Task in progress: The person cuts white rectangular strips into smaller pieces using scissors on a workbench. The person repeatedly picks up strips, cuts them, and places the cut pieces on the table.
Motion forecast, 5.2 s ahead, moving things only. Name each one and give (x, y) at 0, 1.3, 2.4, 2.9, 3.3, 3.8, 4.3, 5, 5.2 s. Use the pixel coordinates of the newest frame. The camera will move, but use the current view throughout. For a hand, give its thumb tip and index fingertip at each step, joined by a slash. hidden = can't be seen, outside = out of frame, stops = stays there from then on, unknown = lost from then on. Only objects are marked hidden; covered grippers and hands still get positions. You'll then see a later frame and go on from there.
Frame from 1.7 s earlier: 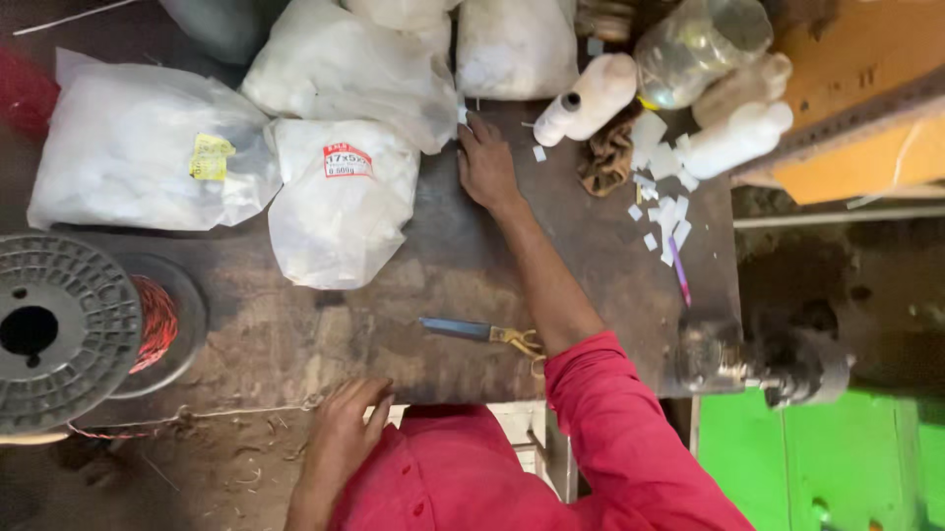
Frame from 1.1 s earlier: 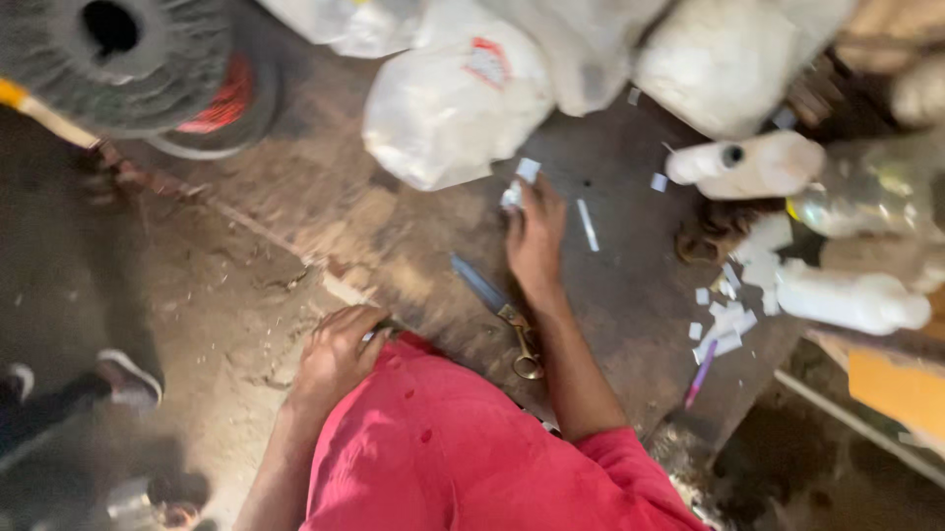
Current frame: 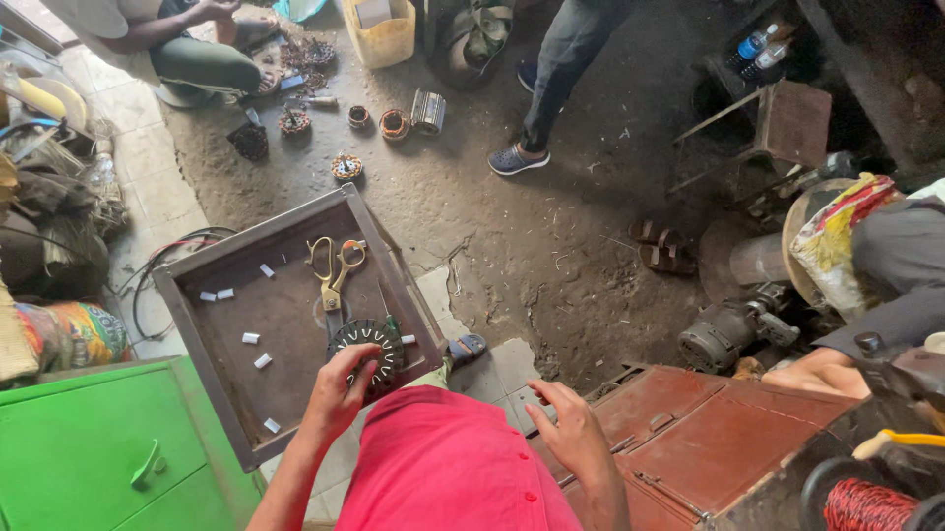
round slotted motor stator: (365, 354) outside outside stops
small folded white paper piece: hidden hidden hidden hidden hidden outside (674, 525) outside outside
left hand: (370, 362)/(373, 348) outside outside outside outside outside (678, 527)/(677, 526) outside/(676, 530) outside
right hand: (532, 406)/(533, 383) outside outside outside outside outside outside outside outside

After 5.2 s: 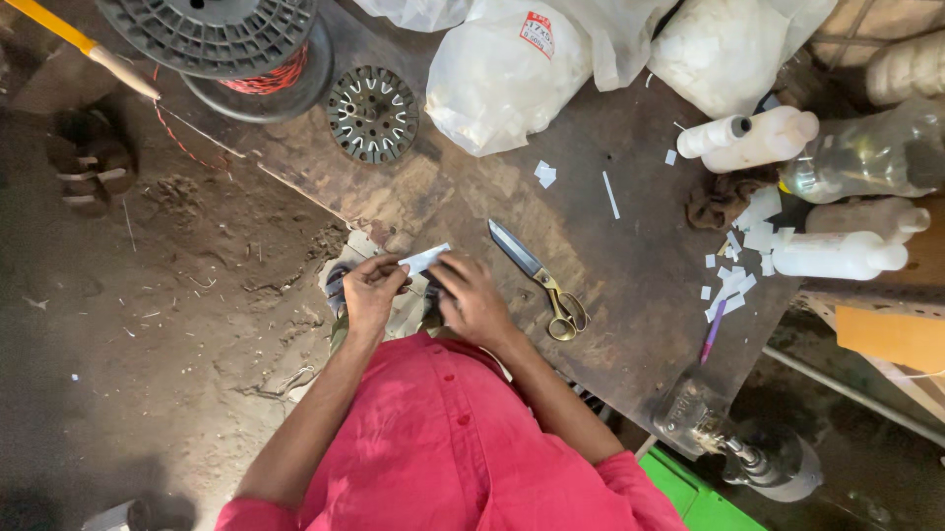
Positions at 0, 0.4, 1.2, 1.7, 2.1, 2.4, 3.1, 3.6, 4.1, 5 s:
brass-handled scissors: (542, 277) (542, 277) (535, 309) (471, 316) (459, 308) (460, 305) (476, 294) (489, 295) (463, 310) (469, 321)
long white paper strip: (425, 260) (433, 257) (446, 243) (450, 233) (452, 231) (452, 232) (445, 221) (441, 221) (417, 256) (428, 248)
small folded white paper piece: (405, 267) (412, 265) (422, 250) (427, 241) (426, 241) (427, 241) (425, 242) hidden hidden hidden
left hand: (405, 268)/(401, 256) (412, 265)/(408, 254) (420, 251)/(415, 239) (424, 243)/(420, 232) (425, 242)/(421, 231) (425, 244)/(421, 233) (426, 242)/(423, 234) (434, 261)/(438, 245) (401, 271)/(397, 262) (413, 263)/(407, 254)
right hand: (449, 295)/(441, 266) (558, 304)/(557, 275) (547, 341)/(539, 356) (500, 352)/(491, 368) (479, 339)/(471, 354) (480, 338)/(474, 353) (476, 331)/(488, 341) (494, 332)/(502, 345) (474, 345)/(492, 360) (494, 354)/(505, 371)

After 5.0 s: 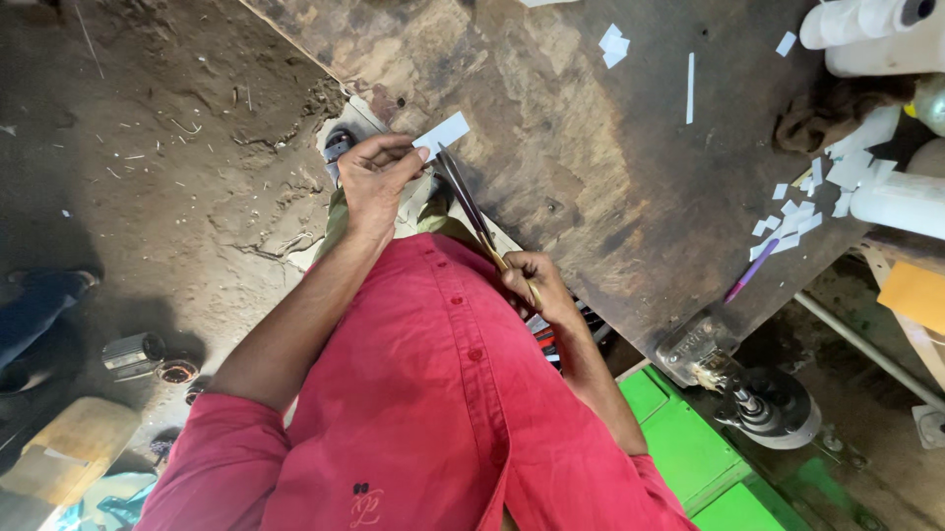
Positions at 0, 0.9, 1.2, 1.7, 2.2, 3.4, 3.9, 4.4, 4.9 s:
brass-handled scissors: (481, 233) (470, 221) (470, 220) (510, 202) (474, 224) (476, 227) (472, 224) (547, 185) (555, 172)
long white paper strip: (442, 134) (447, 137) (448, 137) (465, 115) (425, 144) (432, 136) (435, 133) (452, 134) (433, 159)
small folded white paper piece: hidden hidden hidden hidden hidden hidden hidden (453, 101) (387, 157)
left hand: (421, 152)/(415, 139) (422, 152)/(416, 137) (422, 152)/(416, 139) (453, 119)/(454, 97) (396, 169)/(405, 157) (416, 147)/(407, 135) (420, 149)/(412, 139) (451, 101)/(457, 77) (388, 160)/(389, 143)
right hand: (505, 274)/(513, 290) (486, 261)/(500, 279) (475, 269)/(501, 278) (499, 252)/(509, 264) (481, 266)/(503, 284) (493, 266)/(504, 282) (475, 267)/(499, 278) (527, 237)/(544, 226) (437, 185)/(423, 161)

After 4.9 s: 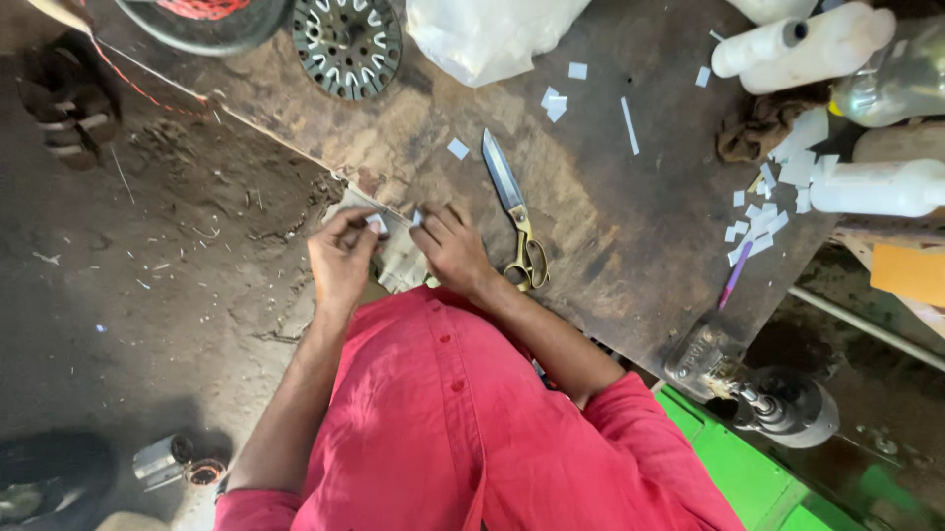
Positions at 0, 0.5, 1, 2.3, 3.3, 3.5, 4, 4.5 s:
brass-handled scissors: (518, 215) (518, 215) (525, 213) (529, 263) (611, 244) stops
long white paper strip: (416, 218) (471, 249) (506, 211) (548, 187) hidden hidden hidden hidden
small folded white paper piece: (376, 223) (460, 248) (498, 211) (541, 187) (429, 150) (390, 168) (357, 179) (349, 181)
small white paper square: hidden hidden hidden hidden (489, 140) (489, 140) (468, 141) (590, 106)
left hand: (377, 225)/(377, 211) (460, 246)/(468, 233) (495, 216)/(495, 197) (540, 191)/(540, 174) (428, 151)/(431, 138) (388, 169)/(386, 155) (353, 178)/(355, 164) (347, 183)/(346, 166)
right hand: (424, 240)/(408, 222) (476, 254)/(483, 202) (527, 278)/(537, 244) (523, 310)/(522, 313) (539, 248)/(554, 220) (504, 241)/(528, 209) (421, 195)/(449, 151) (533, 143)/(579, 113)

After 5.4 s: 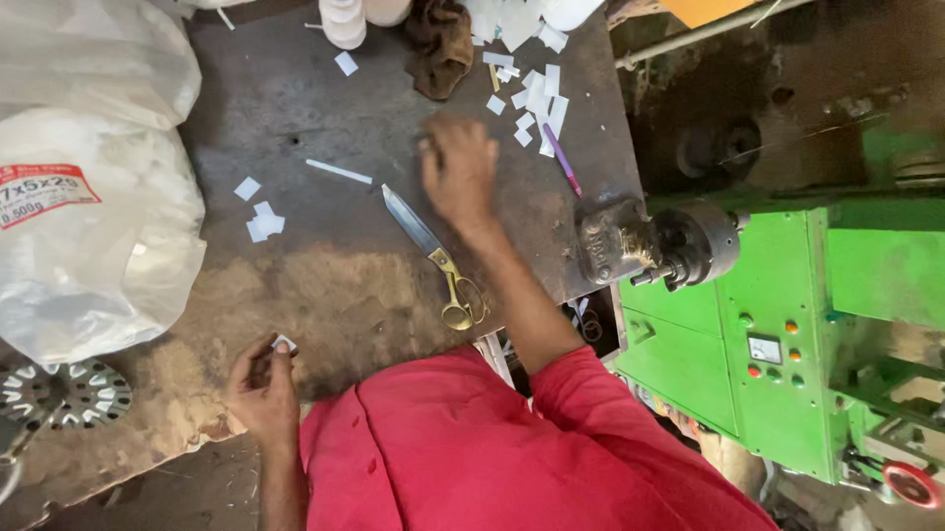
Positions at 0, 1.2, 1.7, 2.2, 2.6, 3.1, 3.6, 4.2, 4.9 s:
small folded white paper piece: (283, 344) (271, 341) (252, 355) (267, 345) (287, 342) (301, 335) (299, 338) (303, 338) (346, 319)
white rectangular paper strip: hidden hidden hidden hidden hidden hidden hidden (533, 157) (534, 286)
small white paper square: (345, 63) (345, 63) (334, 71) (360, 167) stops
small white paper square: hidden (308, 141) (271, 186) stops
left hand: (281, 348)/(273, 336) (268, 343)/(263, 331) (248, 357)/(240, 345) (264, 348)/(256, 336) (282, 342)/(276, 330) (297, 337)/(291, 323) (296, 339)/(290, 327) (299, 339)/(291, 326) (346, 322)/(342, 303)
right hand: (426, 147)/(427, 130) (317, 188)/(298, 151) (349, 118)/(334, 82) (497, 99)/(493, 80) (552, 107)/(557, 75) (533, 128)/(543, 107) (554, 142)/(574, 102) (539, 184)/(541, 159) (535, 289)/(536, 281)

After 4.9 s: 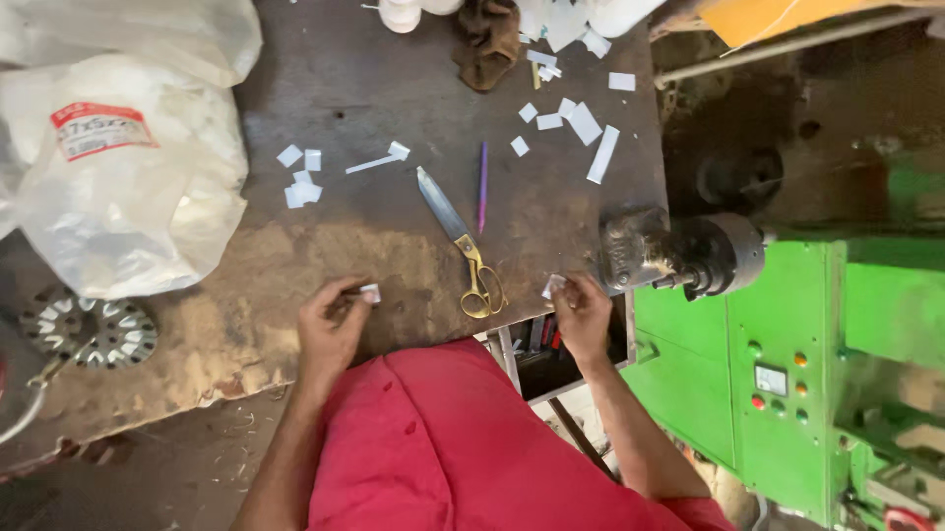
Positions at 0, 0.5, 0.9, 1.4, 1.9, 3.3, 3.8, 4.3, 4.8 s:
brass-handled scissors: (465, 245) (465, 245) (458, 242) (486, 250) (415, 300) (409, 290) (413, 283) (355, 347) (369, 363)
small folded white paper piece: (369, 294) (375, 306) (341, 299) (339, 286) (326, 281) (313, 265) (322, 258) (274, 346) (244, 400)
white rectangular paper strip: (554, 286) (374, 279) (326, 280) (323, 263) (308, 254) (306, 251) (319, 250) (271, 370) (264, 392)
left hand: (369, 297)/(368, 279) (367, 308)/(367, 293) (332, 303)/(320, 289) (330, 288)/(316, 280) (317, 284)/(304, 275) (303, 262)/(291, 251) (313, 257)/(304, 249) (262, 381)/(259, 358) (247, 400)/(231, 391)
right hand: (554, 290)/(556, 281) (388, 287)/(385, 283) (458, 289)/(457, 267) (488, 277)/(502, 284) (465, 357)/(440, 334) (419, 347)/(434, 335) (422, 334)/(433, 330) (385, 369)/(407, 363) (389, 389)/(412, 381)

